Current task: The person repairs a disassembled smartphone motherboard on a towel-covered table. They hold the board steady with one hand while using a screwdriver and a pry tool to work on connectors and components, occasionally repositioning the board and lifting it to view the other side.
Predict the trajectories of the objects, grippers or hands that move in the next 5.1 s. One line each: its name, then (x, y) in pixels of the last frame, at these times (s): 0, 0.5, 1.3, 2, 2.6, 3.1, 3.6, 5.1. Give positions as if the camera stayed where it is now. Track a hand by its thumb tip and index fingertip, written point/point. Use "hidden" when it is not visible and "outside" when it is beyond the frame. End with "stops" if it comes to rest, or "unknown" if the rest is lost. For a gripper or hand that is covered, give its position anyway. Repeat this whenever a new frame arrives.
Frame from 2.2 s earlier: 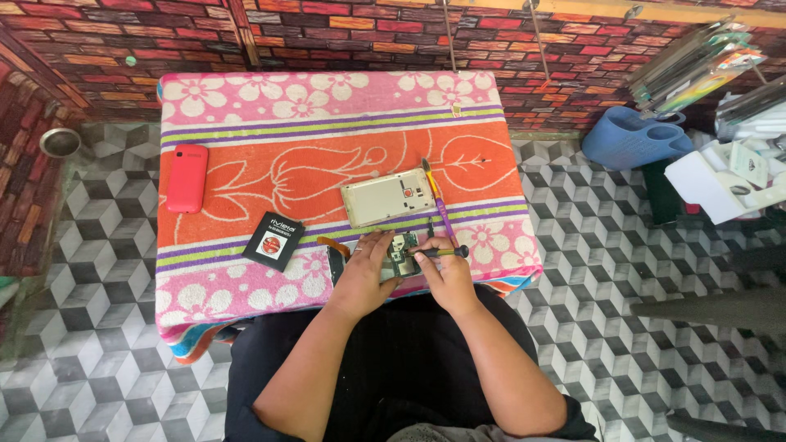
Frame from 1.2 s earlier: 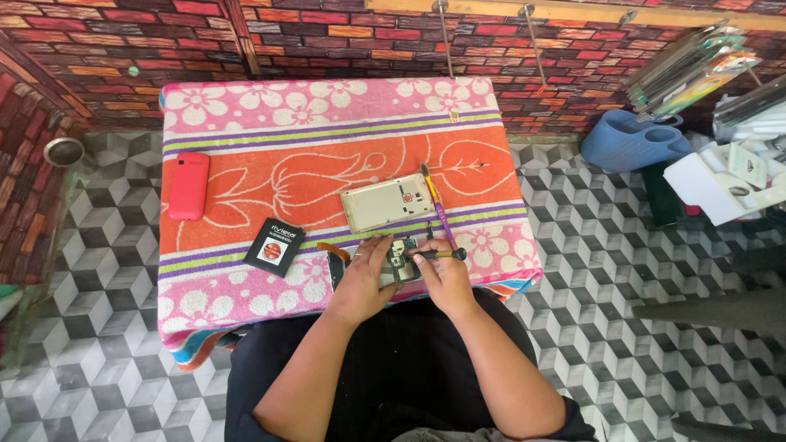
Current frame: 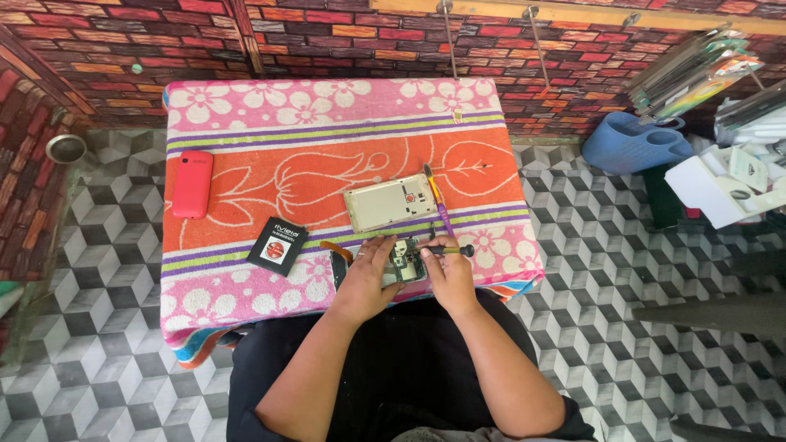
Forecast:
black and yellow precision screwdriver: (445, 250) (445, 248) (444, 248) (453, 235) (443, 239) stops
right hand: (424, 251)/(430, 246) (425, 250)/(430, 245) (424, 249)/(430, 243) (433, 237)/(439, 231) (422, 241)/(428, 234) stops

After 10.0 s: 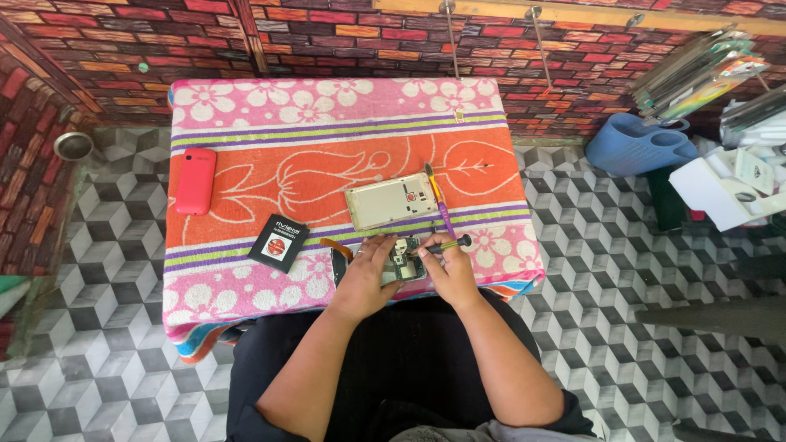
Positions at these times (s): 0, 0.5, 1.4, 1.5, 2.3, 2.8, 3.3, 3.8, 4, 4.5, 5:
black and yellow precision screwdriver: (443, 246) (445, 245) (443, 248) (443, 247) (444, 250) (444, 251) (445, 249) (454, 246) (448, 246) (457, 242) (462, 239)
right hand: (421, 250)/(428, 245) (423, 252)/(430, 246) (421, 255)/(428, 248) (422, 256)/(428, 250) (422, 256)/(428, 250) (421, 257)/(426, 252) (423, 255)/(428, 249) (432, 247)/(437, 245) (426, 250)/(432, 244) (437, 242)/(442, 237) (441, 238)/(444, 232)

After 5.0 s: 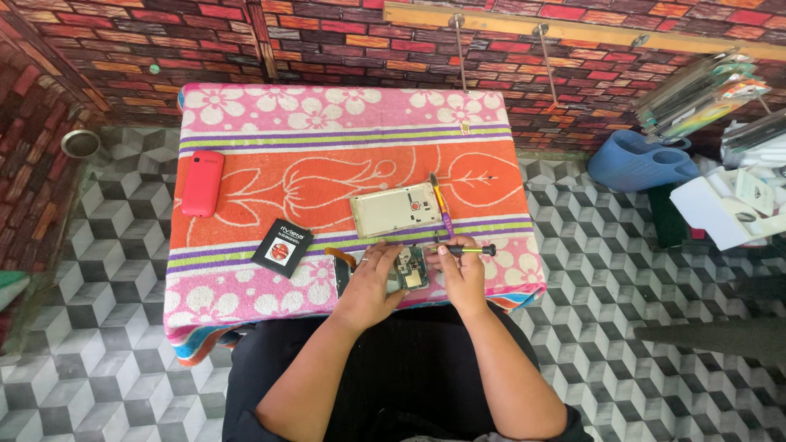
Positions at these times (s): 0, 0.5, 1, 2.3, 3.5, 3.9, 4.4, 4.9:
black and yellow precision screwdriver: (463, 249) (461, 247) (459, 248) (460, 251) (439, 254) stops
right hand: (442, 247)/(446, 242) (443, 245)/(445, 242) (441, 247)/(443, 243) (441, 249)/(445, 244) (418, 255)/(426, 249) stops

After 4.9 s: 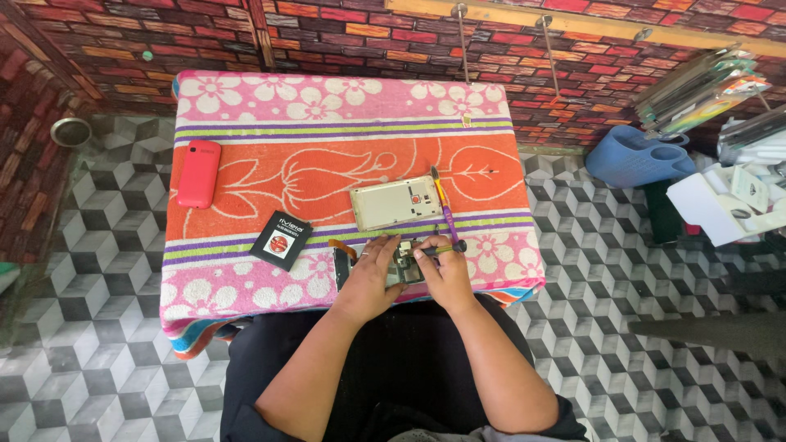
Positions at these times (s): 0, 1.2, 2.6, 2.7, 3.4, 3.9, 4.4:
black and yellow precision screwdriver: (438, 249) (438, 248) (439, 249) (438, 249) (448, 248) (446, 249) (461, 245)
right hand: (417, 252)/(423, 245) (418, 247)/(424, 240) (417, 252)/(423, 246) (418, 251)/(424, 246) (426, 248)/(431, 243) (427, 251)/(430, 247) (442, 242)/(444, 239)

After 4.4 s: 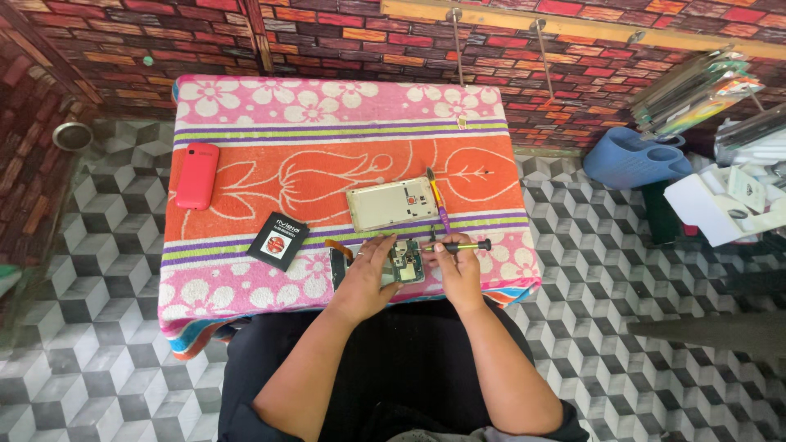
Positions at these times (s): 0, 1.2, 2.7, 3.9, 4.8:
black and yellow precision screwdriver: (458, 247) (446, 242) (438, 242) (449, 254) (448, 256)
right hand: (439, 244)/(442, 240) (425, 242)/(430, 237) (420, 242)/(429, 236) (429, 256)/(435, 251) (428, 258)/(436, 253)

